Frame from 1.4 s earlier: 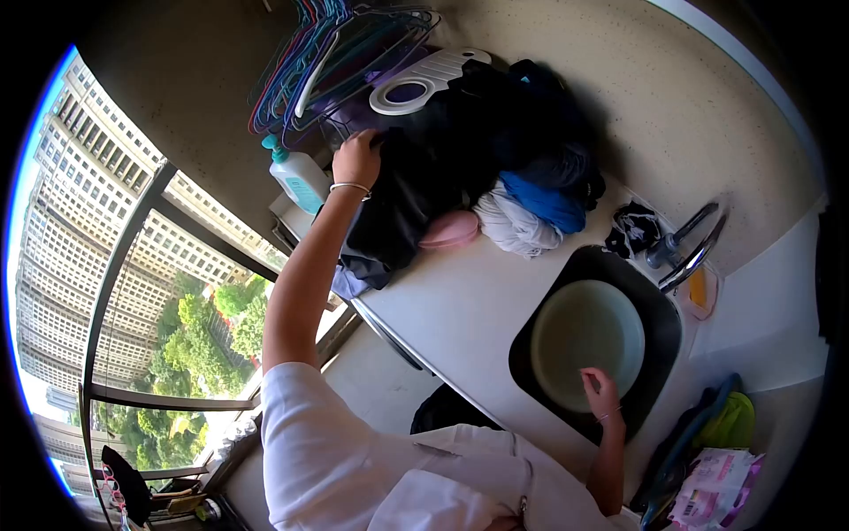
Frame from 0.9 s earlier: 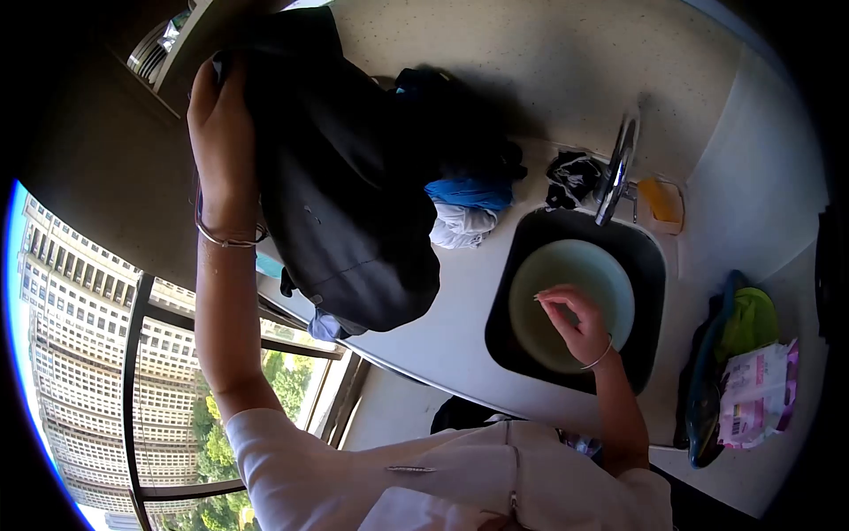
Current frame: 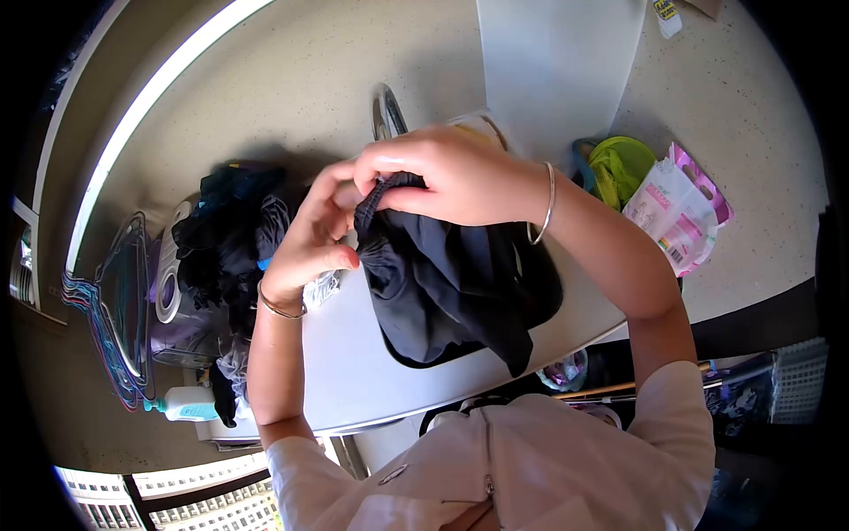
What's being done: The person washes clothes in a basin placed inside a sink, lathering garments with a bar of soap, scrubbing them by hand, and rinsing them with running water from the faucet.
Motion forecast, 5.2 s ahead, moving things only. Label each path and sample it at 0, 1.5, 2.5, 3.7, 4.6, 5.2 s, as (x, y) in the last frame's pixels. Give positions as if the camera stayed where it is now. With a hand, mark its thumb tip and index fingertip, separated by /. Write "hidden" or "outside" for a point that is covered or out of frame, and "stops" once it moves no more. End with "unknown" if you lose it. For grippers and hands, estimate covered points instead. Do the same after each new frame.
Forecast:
black shorts with elastic waistband: (438, 279) (412, 252) (462, 284) (431, 271) (445, 265) (458, 269)
left hand: (368, 262)/(370, 167) (349, 229)/(338, 208) (446, 283)/(439, 274) (424, 266)/(435, 259) (433, 256)/(428, 261) (444, 269)/(444, 275)
right hand: (389, 202)/(377, 183) (515, 155)/(525, 149) (458, 271)/(463, 259) (418, 258)/(425, 251) (434, 238)/(445, 240) (441, 255)/(451, 253)

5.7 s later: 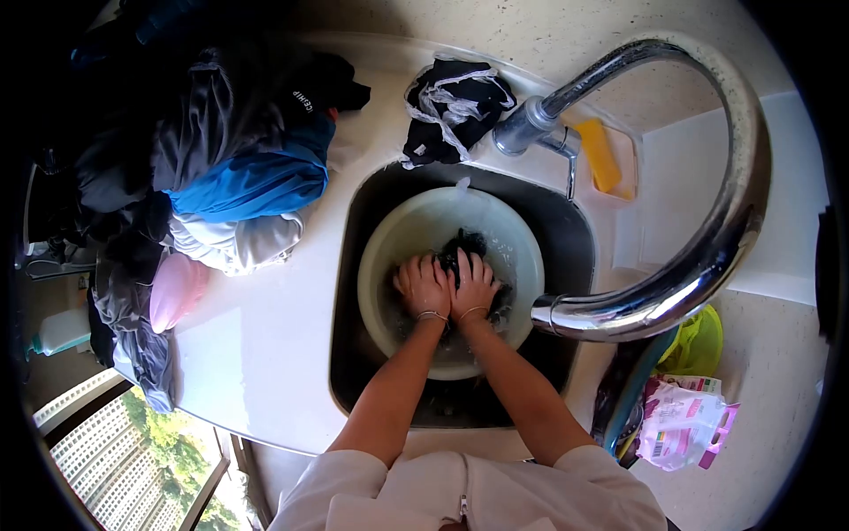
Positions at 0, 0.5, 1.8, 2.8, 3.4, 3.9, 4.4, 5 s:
black shorts with elastic waistband: (454, 272) (464, 275) (446, 270) (482, 336) (442, 271) (420, 291) (433, 286) (437, 297)
left hand: (438, 264)/(431, 257) (450, 259)/(444, 246) (428, 263)/(417, 240) (509, 327)/(503, 287) (396, 265)/(387, 256) (402, 284)/(438, 290) (414, 272)/(437, 269) (400, 273)/(455, 270)
right hand: (451, 273)/(465, 250) (490, 272)/(494, 262) (441, 279)/(454, 253) (506, 338)/(514, 309) (478, 243)/(494, 219) (420, 298)/(440, 272) (444, 279)/(446, 256) (461, 317)/(455, 295)

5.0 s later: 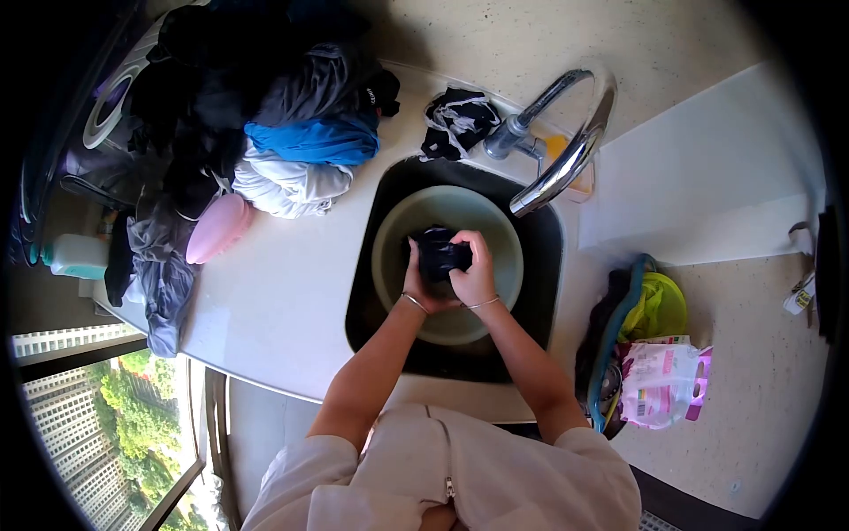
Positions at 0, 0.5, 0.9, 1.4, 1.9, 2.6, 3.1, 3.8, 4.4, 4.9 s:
black shorts with elastic waistband: (439, 255) (465, 263) (469, 243) (452, 239) (465, 291) (458, 325) (445, 314) (270, 235) stops
left hand: (409, 241)/(452, 242) (459, 236)/(485, 238) (439, 204)/(478, 204) (484, 267)/(481, 225) (478, 338)/(485, 313) (459, 383)/(461, 366) (444, 381)/(449, 363) (230, 289)/(222, 262) (405, 215)/(415, 202) (459, 123)/(462, 109)
right hand: (459, 265)/(456, 242) (461, 303)/(496, 267) (545, 280)/(533, 259) (484, 251)/(464, 233) (464, 216)/(451, 226) (418, 287)/(423, 292) (397, 277)/(406, 285) (307, 261)/(305, 228) (474, 327)/(476, 315) (530, 379)/(533, 371)

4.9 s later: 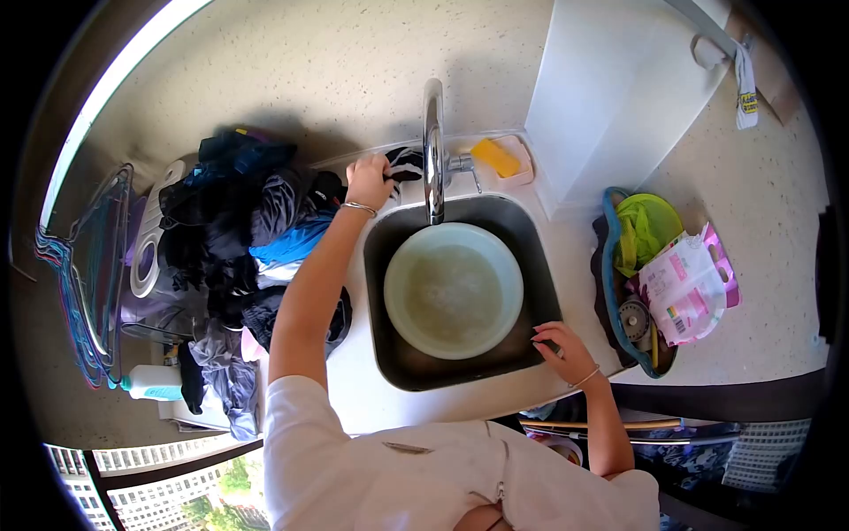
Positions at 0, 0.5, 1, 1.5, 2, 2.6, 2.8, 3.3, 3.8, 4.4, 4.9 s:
black underwear with white trim: (401, 167) (344, 234) (353, 263) (466, 293) (497, 287) (490, 273) (483, 266) (473, 297) (446, 298) (445, 314) (443, 312)
left hand: (389, 181)/(384, 170) (319, 147)/(306, 129) (350, 241)/(359, 223) (440, 265)/(443, 261) (473, 249)/(490, 264) (446, 254)/(438, 249) (461, 261)/(447, 250) (464, 261)/(481, 274) (451, 290)/(461, 287) (438, 309)/(448, 304) (439, 311)/(450, 304)
right hand: (540, 347)/(540, 339) (452, 333)/(452, 329) (386, 292)/(391, 243) (452, 268)/(463, 274) (497, 229)/(489, 238) (468, 217)/(462, 236) (461, 216)/(452, 233) (457, 230)/(449, 249) (476, 287)/(471, 274) (459, 293)/(453, 290) (468, 286)/(462, 283)

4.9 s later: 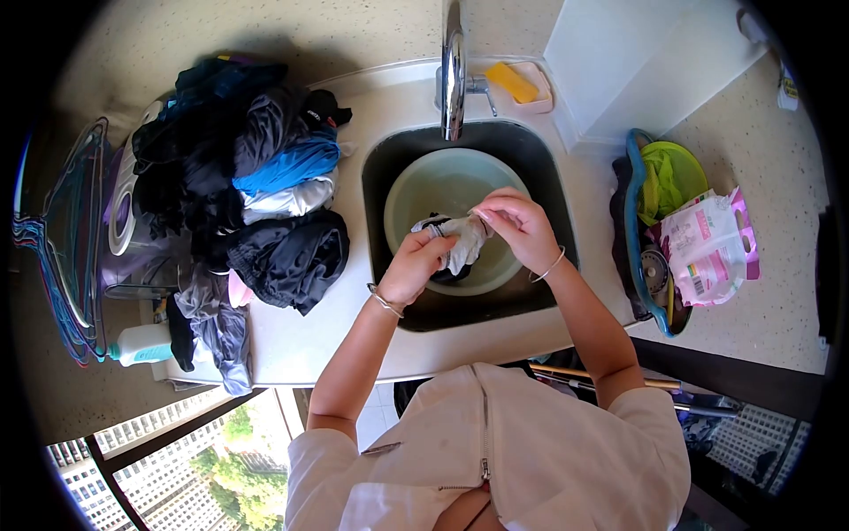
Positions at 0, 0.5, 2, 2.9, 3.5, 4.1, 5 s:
black underwear with white trim: (454, 244) (451, 247) (407, 240) (404, 250) (410, 240) (419, 249) (408, 244)
left hand: (450, 243)/(462, 235) (460, 243)/(470, 238) (397, 248)/(406, 230) (389, 254)/(400, 239) (407, 245)/(413, 227) (421, 246)/(429, 242) (393, 247)/(401, 234)
right hand: (486, 215)/(479, 211) (481, 228)/(478, 224) (485, 192)/(474, 182) (468, 187)/(462, 196) (479, 238)/(479, 228) (434, 234)/(426, 224) (491, 222)/(488, 214)

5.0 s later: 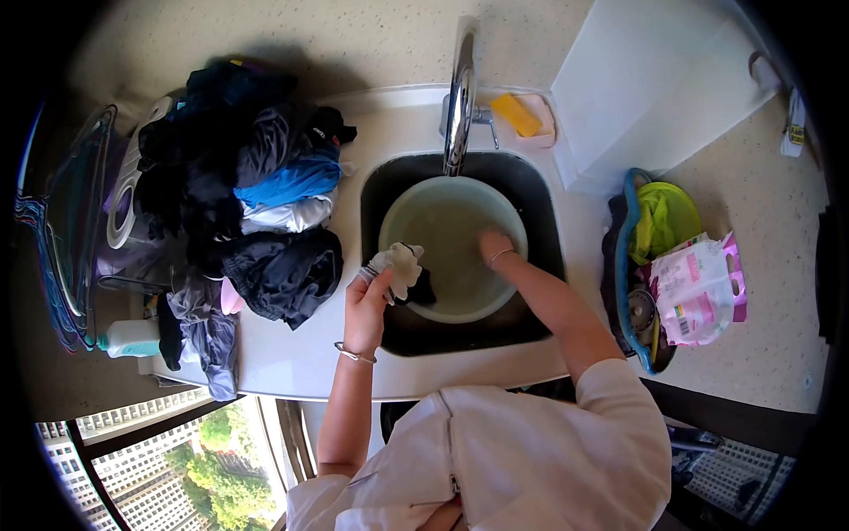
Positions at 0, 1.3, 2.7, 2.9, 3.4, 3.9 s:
black underwear with white trim: (401, 272) (432, 281) (469, 274) (449, 263) (446, 262) (438, 260)
yellow soap bar: (516, 114) (510, 107) (509, 214) (524, 219) (449, 229) (461, 257)
left hand: (386, 274)/(395, 261) (463, 292)/(455, 297) (458, 274)/(457, 267) (453, 252)/(454, 254) (422, 260)/(454, 254) (430, 267)/(466, 252)
right hand: (484, 251)/(482, 243) (514, 110)/(532, 94) (495, 214)/(506, 208) (508, 216)/(514, 217) (437, 244)/(445, 210) (454, 252)/(466, 213)

